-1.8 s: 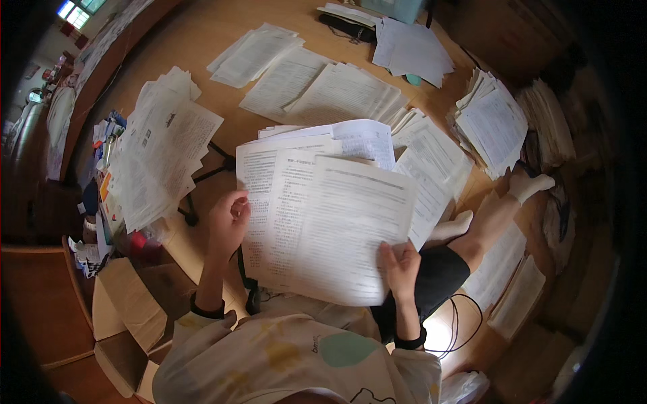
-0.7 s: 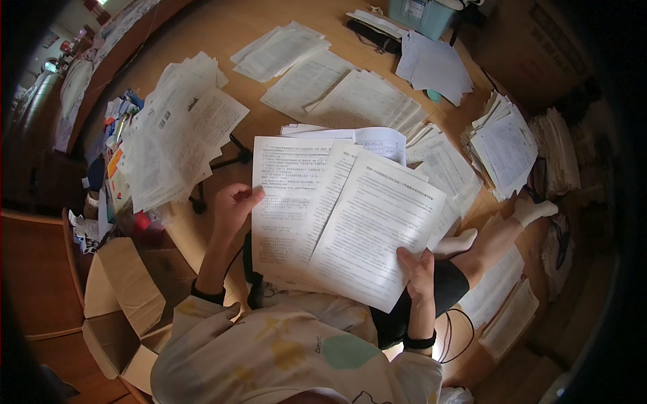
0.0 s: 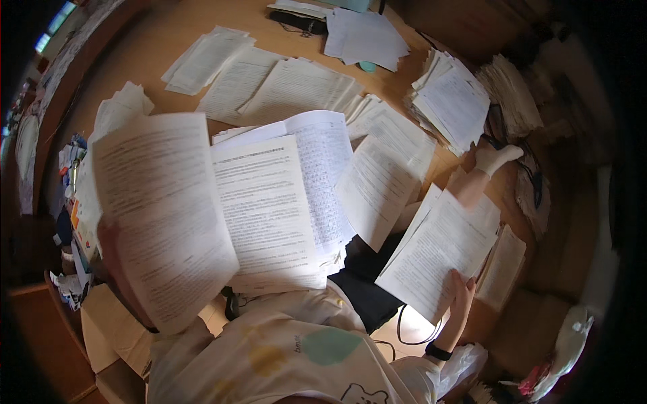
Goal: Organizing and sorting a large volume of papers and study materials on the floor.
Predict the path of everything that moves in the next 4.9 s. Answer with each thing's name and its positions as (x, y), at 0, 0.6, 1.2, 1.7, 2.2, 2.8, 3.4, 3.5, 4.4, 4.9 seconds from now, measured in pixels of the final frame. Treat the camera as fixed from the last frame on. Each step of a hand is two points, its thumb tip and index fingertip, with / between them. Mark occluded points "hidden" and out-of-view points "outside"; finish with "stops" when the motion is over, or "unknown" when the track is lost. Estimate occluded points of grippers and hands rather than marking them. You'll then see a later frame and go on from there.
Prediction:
bundle of printed exam sheets: (167, 217) (158, 181) (142, 212) (224, 192) (218, 222) (207, 230) (228, 215) (219, 209) (221, 197) (225, 202)
creased folded printed sheet: (374, 190) (370, 190) (372, 196) (356, 196) (274, 208) (293, 210) (225, 210) (216, 206) hidden hidden
left hand: (111, 227)/(116, 216) (98, 233)/(103, 220) (114, 217)/(124, 201) (178, 204)/(185, 197) (202, 198)/(200, 185) (212, 208)/(207, 195) (191, 211)/(193, 204) (180, 210)/(183, 203) (175, 202)/(178, 200) (186, 204)/(186, 197)
right hand: (456, 271)/(460, 266) (352, 242)/(379, 217) (417, 225)/(417, 220) (309, 251)/(303, 236) (265, 264)/(257, 256) (371, 245)/(362, 241) (470, 291)/(469, 284) (475, 289)/(474, 284) (427, 290)/(424, 289) (387, 293)/(408, 271)

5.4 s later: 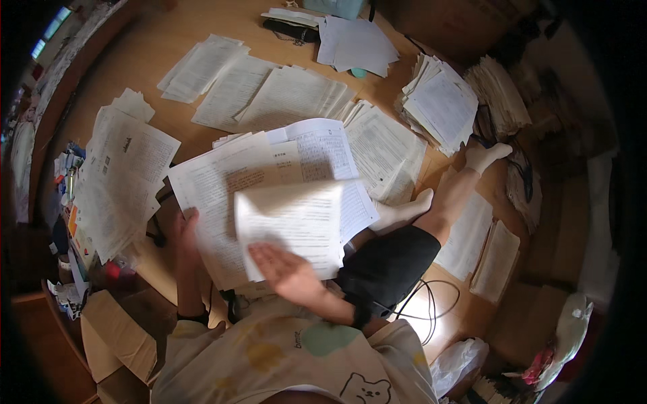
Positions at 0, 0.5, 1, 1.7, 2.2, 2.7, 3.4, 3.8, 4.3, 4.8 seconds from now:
folded printed exam paper: (290, 228) (241, 209) (241, 210) (212, 223) (183, 212) hidden hidden hidden hidden hidden
bundle of printed exam sheets: (212, 207) (239, 224) (241, 226) (221, 237) (242, 223) (252, 210) (242, 176) (433, 86) (437, 98) hidden
handwritten white answer sheet: (334, 164) (334, 164) (335, 185) (267, 197) (245, 208) (243, 225) (239, 176) (436, 85) (443, 99) (443, 99)
left hand: (193, 210)/(196, 201) (202, 218)/(195, 205) (195, 209)/(196, 200) (186, 204)/(207, 193) (209, 214)/(204, 201) (189, 244)/(153, 197) (200, 192)/(193, 176) (229, 172)/(230, 162) (215, 175)/(218, 166) (205, 191)/(190, 173)
right hand: (273, 270)/(257, 248) (336, 220)/(344, 205) (374, 215)/(369, 213) (314, 202)/(315, 188) (275, 219)/(277, 194) (294, 243)/(289, 200) (297, 227)/(290, 210) (454, 121)/(448, 124) (428, 132)/(449, 113) (414, 125)/(424, 101)

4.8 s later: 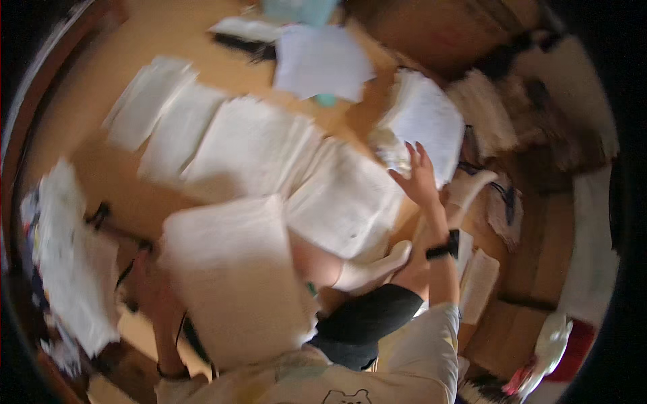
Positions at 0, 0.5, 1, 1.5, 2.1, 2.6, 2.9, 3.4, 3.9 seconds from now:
two-column study newspaper: (238, 278) (251, 261) (271, 251) (319, 241) (279, 301) (250, 282) (289, 277) (220, 299) (236, 277)
left hand: (165, 274)/(145, 254) (208, 286)/(166, 254) (204, 282)/(161, 252) (203, 279)/(164, 249) (211, 289)/(233, 272) (221, 287)/(219, 271) (207, 285)/(193, 262) (195, 306)/(240, 307) (220, 306)/(223, 290)
right hand: (395, 172)/(409, 143) (280, 270)/(293, 241) (317, 232)/(322, 241) (365, 219)/(367, 220) (342, 310)/(338, 309) (323, 293)/(316, 299) (353, 303)/(352, 310) (219, 328)/(236, 319) (301, 281)/(309, 263)

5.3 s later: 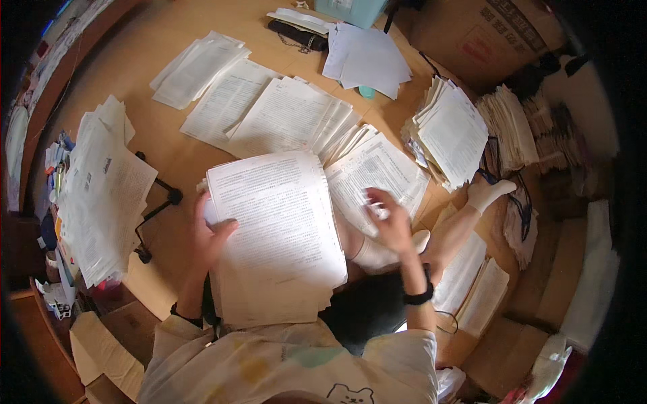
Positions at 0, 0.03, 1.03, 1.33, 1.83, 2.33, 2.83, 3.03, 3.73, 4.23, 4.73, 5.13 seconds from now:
folded exam booklet: (275, 222) (277, 223) (225, 172) (302, 231) (302, 233) (287, 244) (245, 238) (240, 239) (225, 230) (234, 235) (248, 235) (242, 236)
loose printed text sheet: hidden hidden hidden hidden hidden hidden hidden hidden (240, 233) (241, 237) (276, 253) (275, 258)
printed exam insert page: hidden hidden hidden hidden hidden hidden (287, 244) (285, 244) (309, 231) (306, 233) (344, 226) (317, 232)
left hand: (233, 224)/(214, 192) (232, 224)/(214, 194) (171, 233)/(167, 228) (251, 269)/(258, 272) (270, 257)/(276, 239) (254, 249)/(265, 247) (169, 246)/(175, 253) (158, 244)/(163, 252) (137, 242)/(144, 242) (164, 243)/(170, 244) (185, 242)/(194, 245) (162, 248)/(171, 257)
right hand: (368, 208)/(371, 191) (357, 210)/(360, 193) (360, 207)/(355, 200) (377, 214)/(352, 215) (299, 272)/(303, 277) (290, 269)/(294, 280) (330, 264)/(335, 243) (330, 263)/(331, 248) (353, 250)/(354, 256) (350, 252)/(351, 255) (339, 253)/(349, 238) (314, 243)/(333, 228)

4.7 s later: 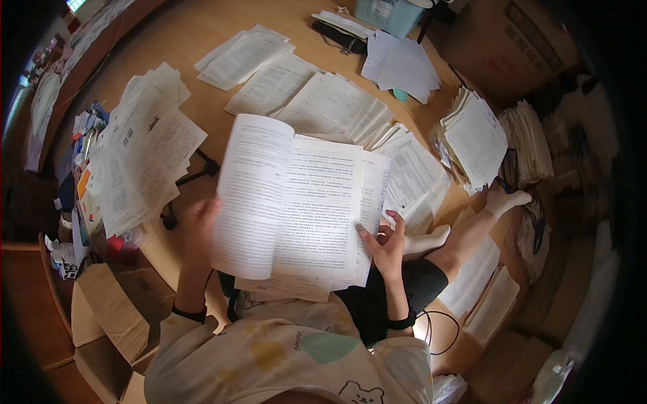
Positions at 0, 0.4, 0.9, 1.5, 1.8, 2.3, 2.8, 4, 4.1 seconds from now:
folded exam booklet: (281, 207) (276, 207) (255, 210) (262, 211) (262, 206) (268, 208) (264, 209) (252, 219) (251, 219)
loose printed text sheet: (318, 207) (316, 211) (406, 214) (463, 167) (462, 161) (451, 165) (469, 155) (481, 115) (481, 115)
printed exam insert page: (372, 207) (348, 209) (313, 212) (309, 222) (312, 213) (317, 214) (311, 219) (309, 224) (308, 224)
left hand: (221, 203)/(229, 208) (197, 206)/(203, 216) (171, 205)/(177, 215) (179, 200)/(179, 217) (183, 194)/(183, 208) (187, 194)/(191, 206) (183, 186)/(187, 198) (171, 229)/(170, 214) (172, 231)/(171, 216)
right hand: (366, 232)/(375, 219) (343, 221)/(362, 209) (443, 228)/(452, 217) (483, 185)/(485, 183) (491, 168)/(493, 172) (458, 208)/(454, 210) (493, 174)/(489, 178) (353, 246)/(359, 244) (348, 250)/(354, 248)

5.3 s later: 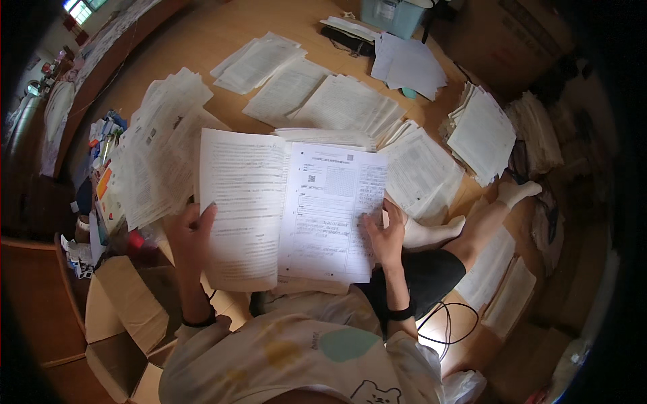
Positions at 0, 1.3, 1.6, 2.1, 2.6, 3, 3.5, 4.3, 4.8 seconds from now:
folded exam booklet: (281, 212) (309, 218) (302, 217) (307, 206) (308, 154) (321, 127) (318, 180) (406, 91) (380, 126)
white answer sheet with QR code: (332, 212) (481, 151) (487, 148) stops
left hand: (210, 210)/(207, 216) (275, 221)/(253, 215) (266, 217)/(256, 217) (274, 218)/(271, 200) (264, 195)/(265, 177) (258, 177)/(259, 159) (281, 202)/(290, 171) (365, 179)/(365, 118) (323, 118)/(329, 120)
right hand: (367, 217)/(381, 199) (497, 179)/(497, 181) (447, 194)/(445, 183) (363, 228)/(362, 211) (373, 182)/(374, 159) (386, 171)/(391, 155) (366, 183)/(379, 148) (367, 144)/(364, 127) (392, 158)/(397, 142)

